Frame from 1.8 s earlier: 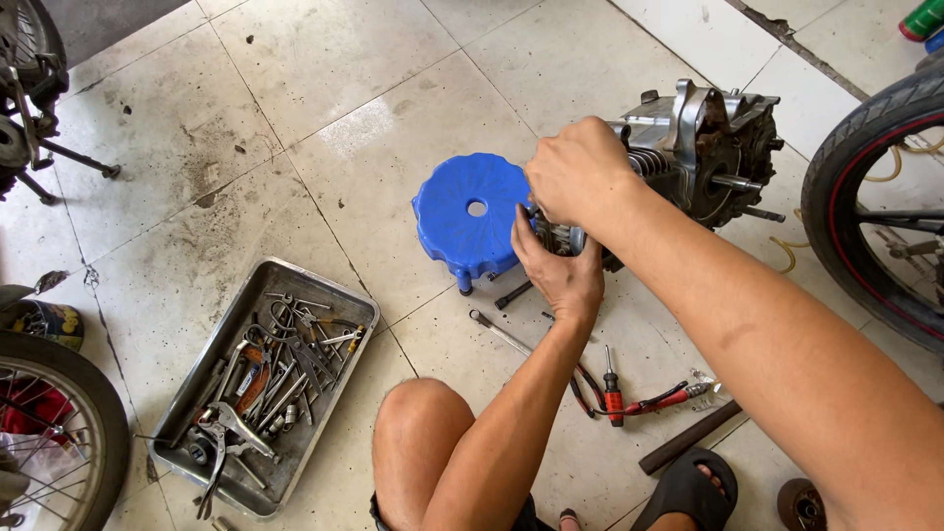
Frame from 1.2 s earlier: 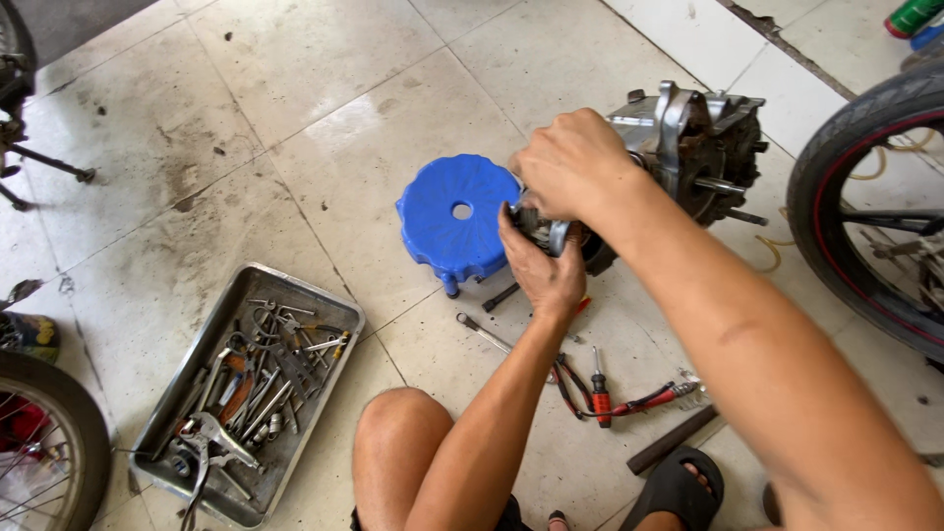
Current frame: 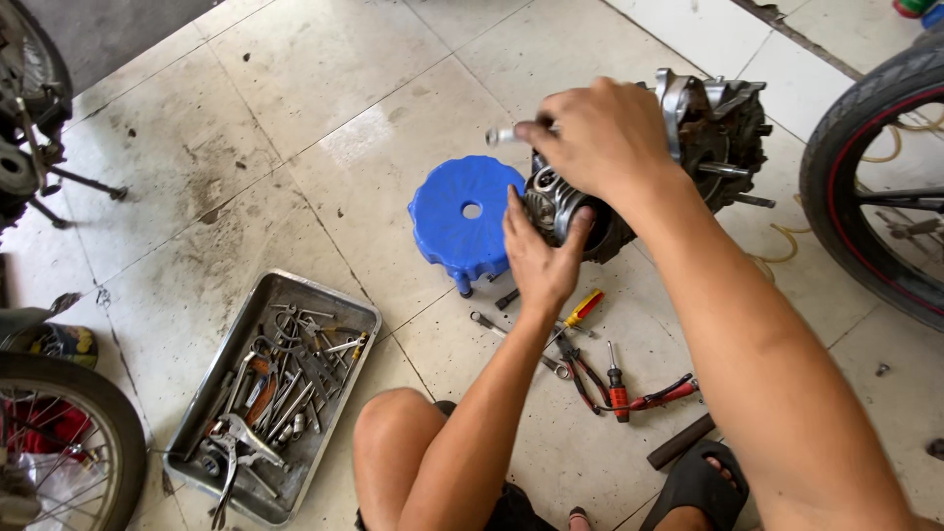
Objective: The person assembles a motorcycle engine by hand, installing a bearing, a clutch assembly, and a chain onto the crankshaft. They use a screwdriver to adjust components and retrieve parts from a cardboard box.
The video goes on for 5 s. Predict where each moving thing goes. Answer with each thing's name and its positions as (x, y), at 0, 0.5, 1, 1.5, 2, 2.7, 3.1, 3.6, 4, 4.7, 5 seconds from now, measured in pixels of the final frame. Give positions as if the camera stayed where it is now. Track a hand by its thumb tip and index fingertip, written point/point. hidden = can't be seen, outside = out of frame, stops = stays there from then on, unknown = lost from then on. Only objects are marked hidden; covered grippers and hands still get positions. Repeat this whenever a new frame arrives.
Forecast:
small silver wrench: (513, 134) (633, 340) (627, 357) (631, 347) (641, 352) stops
left hand: (585, 215)/(502, 193) (512, 211)/(505, 201) (563, 243)/(521, 193) (548, 242)/(516, 191) (563, 248)/(518, 179) (558, 235)/(527, 188) (544, 216)/(506, 186) (530, 193)/(528, 184) (533, 190)/(526, 186) (529, 185)/(519, 184) (529, 168)/(515, 186)
right hand: (516, 139)/(549, 144) (647, 342)/(625, 346) (625, 366)/(624, 365) (628, 358)/(637, 354) (710, 277)/(732, 261) (572, 294)/(580, 241) (630, 274)/(645, 242) (658, 274)/(669, 252) (637, 280)/(641, 262) (676, 295)/(680, 278) (676, 279)/(680, 260)

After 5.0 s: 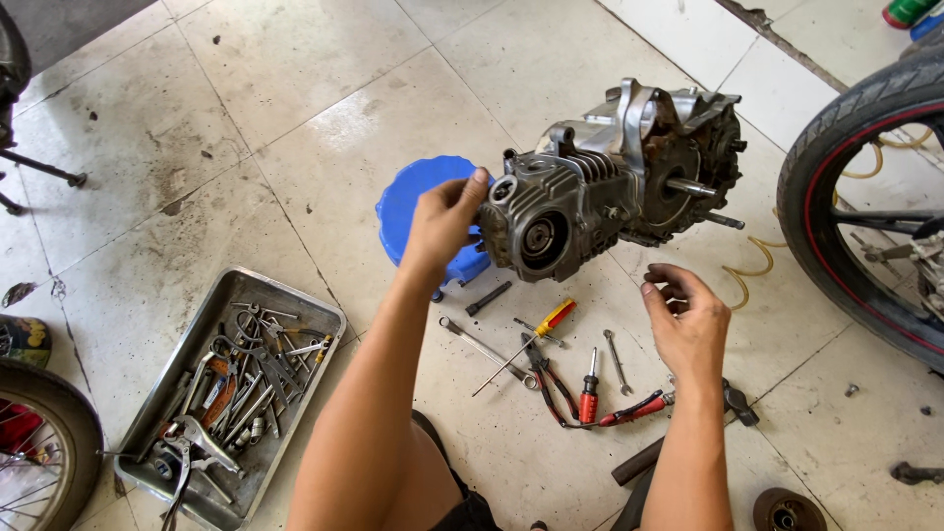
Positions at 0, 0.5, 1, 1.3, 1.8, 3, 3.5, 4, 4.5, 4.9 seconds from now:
rusty brown flywheel rotor: (789, 513) (789, 513) (789, 513) (789, 513) (800, 513) (757, 372) (781, 404) (733, 396) (680, 399) (671, 395)
left hand: (498, 177)/(487, 193) (577, 251)/(556, 190) (665, 306)/(676, 270) (695, 337)/(711, 305) (651, 300)/(657, 262) (686, 370)/(711, 374) (747, 444)/(761, 429) (737, 444)/(749, 375) (694, 386)/(707, 368) (706, 405)/(708, 368)
right hand: (650, 298)/(655, 278) (760, 381)/(751, 347) outside outside (765, 496)/(837, 530) (862, 446)/(758, 298) (904, 466)/(748, 320) (836, 427)/(698, 328) (741, 401)/(646, 379) (724, 392)/(629, 368)

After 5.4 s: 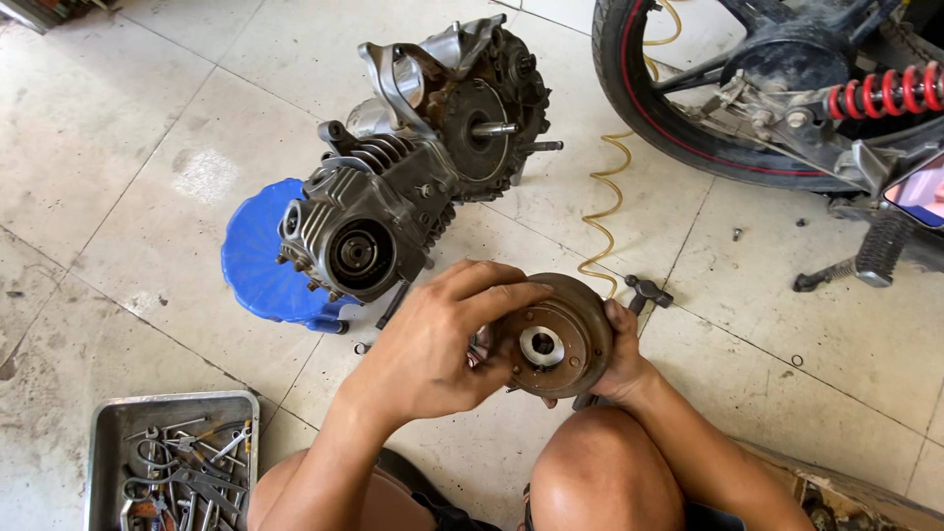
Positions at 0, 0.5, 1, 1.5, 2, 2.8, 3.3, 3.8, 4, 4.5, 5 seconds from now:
rusty brown flywheel rotor: (552, 336) (561, 306) (576, 289) (570, 276) (690, 359) (643, 445) stops
left hand: (506, 364)/(549, 298) (510, 360)/(528, 289) (581, 363)/(600, 244) (626, 508)/(627, 471) outside/(633, 501) (621, 481)/(656, 422) (610, 469)/(659, 437) outside outside outside outside
right hand: (610, 309)/(529, 318) (625, 297)/(544, 281) (584, 299)/(557, 284) outside outside outside outside outside outside outside outside

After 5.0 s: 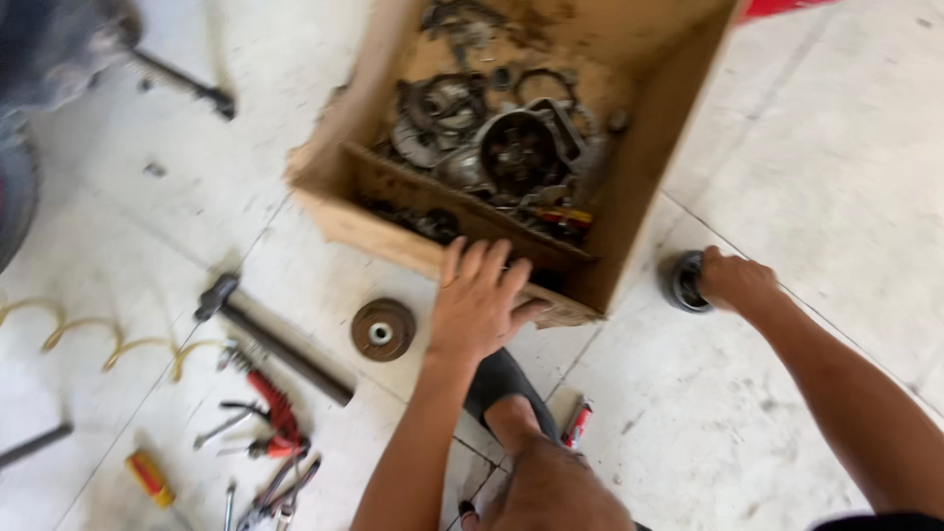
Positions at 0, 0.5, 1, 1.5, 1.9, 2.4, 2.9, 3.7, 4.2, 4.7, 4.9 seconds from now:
dark flywheel rotor with silver rim: (690, 282) (690, 282) (690, 282) (690, 282) (690, 282) (690, 282) (690, 282) (702, 280) (738, 333) (633, 325) (619, 329)
cylindrical steel puller tool: hidden hidden (707, 281) (701, 282) (702, 285) (721, 303) (743, 323) (661, 365) stops
left hand: (546, 314)/(526, 269) (555, 306)/(527, 273) (556, 310)/(532, 266) (553, 309)/(529, 269) (554, 310)/(531, 269) (554, 317)/(529, 273) (555, 315)/(538, 274) (554, 319)/(533, 280) (560, 317)/(537, 280) (548, 319)/(534, 271) (532, 391)/(482, 333)
right hand: (711, 279)/(715, 266) (701, 293)/(725, 276) (710, 283)/(729, 278) (702, 291)/(723, 273) (701, 294)/(720, 267) (699, 288)/(713, 265) (715, 338)/(730, 321) (666, 301)/(721, 261) (793, 327)/(719, 280) (728, 296)/(566, 251) (705, 298)/(563, 268)

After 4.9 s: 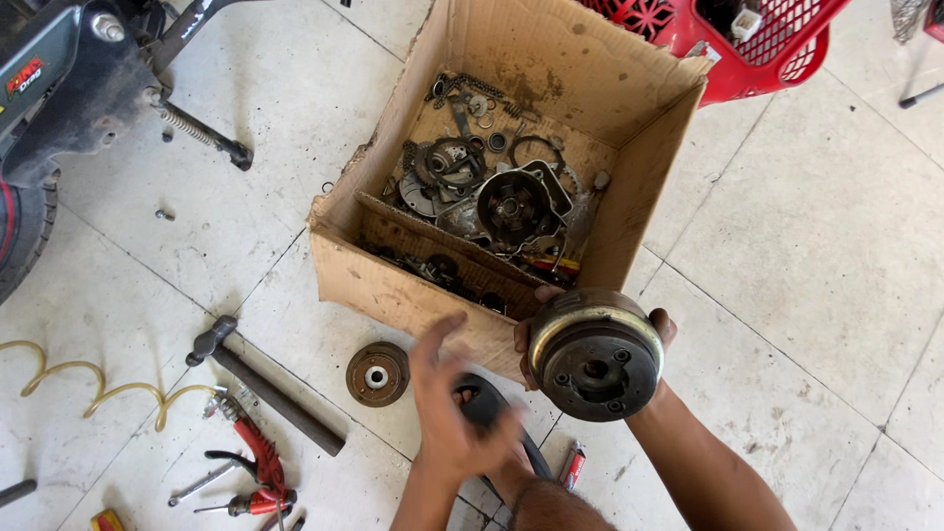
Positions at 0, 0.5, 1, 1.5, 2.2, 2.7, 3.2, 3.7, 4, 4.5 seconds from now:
dark flywheel rotor with silver rim: (594, 358) (560, 369) (554, 376) (541, 383) (509, 415) (498, 384) (506, 404) (455, 408) (441, 442) (429, 462)
left hand: (519, 411)/(473, 356) (526, 422)/(535, 410) (544, 431)/(534, 412) (537, 433)/(529, 385) (511, 389)/(521, 381) (452, 398)/(454, 351) (484, 429)/(477, 433) (445, 422)/(458, 437) (404, 477)/(394, 464) outside/(384, 427)
right hand: (665, 321)/(542, 300) (624, 344)/(511, 313) (606, 332)/(496, 328) (556, 357)/(566, 326) (534, 351)/(516, 371) (542, 342)/(470, 358) (537, 359)/(479, 360) (480, 369)/(422, 390) (456, 393)/(414, 434) (427, 409)/(411, 456)

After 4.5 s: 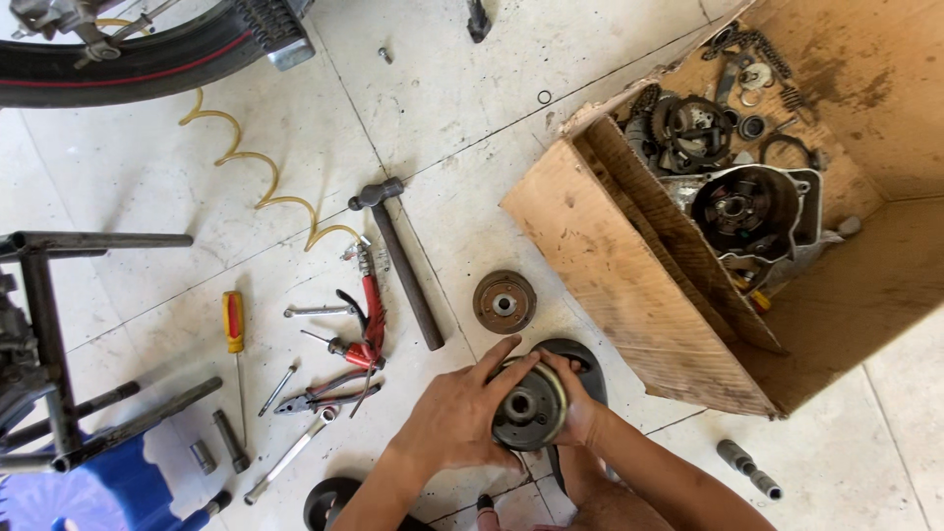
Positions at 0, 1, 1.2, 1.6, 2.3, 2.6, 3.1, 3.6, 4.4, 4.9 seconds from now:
dark flywheel rotor with silver rim: (527, 404) (457, 241) (457, 236) (454, 242) stops
long screwdriver with worn red and yellow handle: (751, 292) (751, 292) (751, 292) (751, 292) (751, 292) (779, 306) (828, 330) (719, 328) (535, 324) (524, 324)
left hand: (520, 480)/(531, 356) (488, 266)/(434, 234) (491, 259)/(429, 230) (478, 281)/(424, 234) (378, 325)/(372, 317) (396, 326)/(390, 318) (416, 313)/(405, 290) (476, 271)/(437, 218) (458, 277)/(424, 235) (461, 273)/(432, 231)
right hand: (543, 356)/(508, 388) (763, 321)/(725, 299) (768, 313)/(752, 306) (790, 313)/(793, 297) (778, 321)/(773, 311) (754, 325)/(740, 288) (815, 326)/(810, 319) unknown

